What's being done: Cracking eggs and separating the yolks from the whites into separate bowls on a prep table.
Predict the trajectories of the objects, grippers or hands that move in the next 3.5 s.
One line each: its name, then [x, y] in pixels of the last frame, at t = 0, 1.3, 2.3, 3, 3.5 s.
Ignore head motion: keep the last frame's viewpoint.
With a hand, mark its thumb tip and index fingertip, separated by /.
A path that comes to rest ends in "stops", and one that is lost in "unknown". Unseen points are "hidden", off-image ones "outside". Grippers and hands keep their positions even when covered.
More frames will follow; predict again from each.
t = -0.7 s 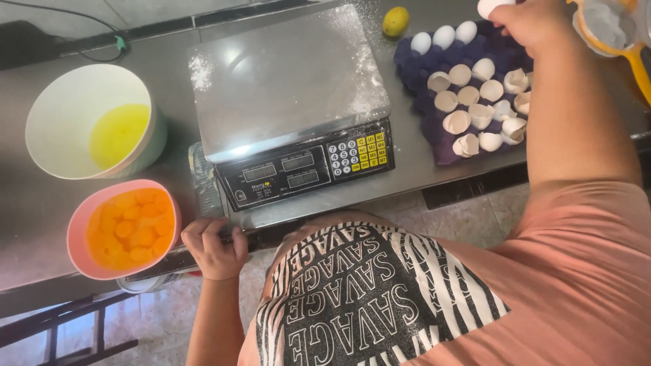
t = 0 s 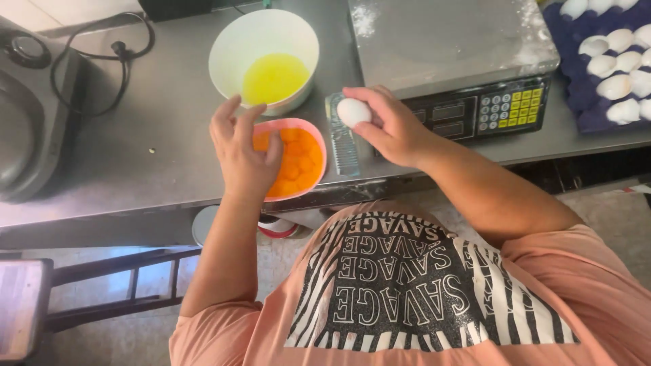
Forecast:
white egg: [353, 112] [288, 129] [292, 145] [290, 143] [446, 104]
left hand: [275, 130]/[263, 109] [280, 142]/[277, 113] [287, 157]/[286, 141] [278, 144]/[272, 114] [363, 184]/[350, 145]
right hand: [359, 123]/[347, 89] [300, 132]/[293, 111] [304, 156]/[294, 133] [295, 164]/[307, 131] [437, 116]/[440, 86]

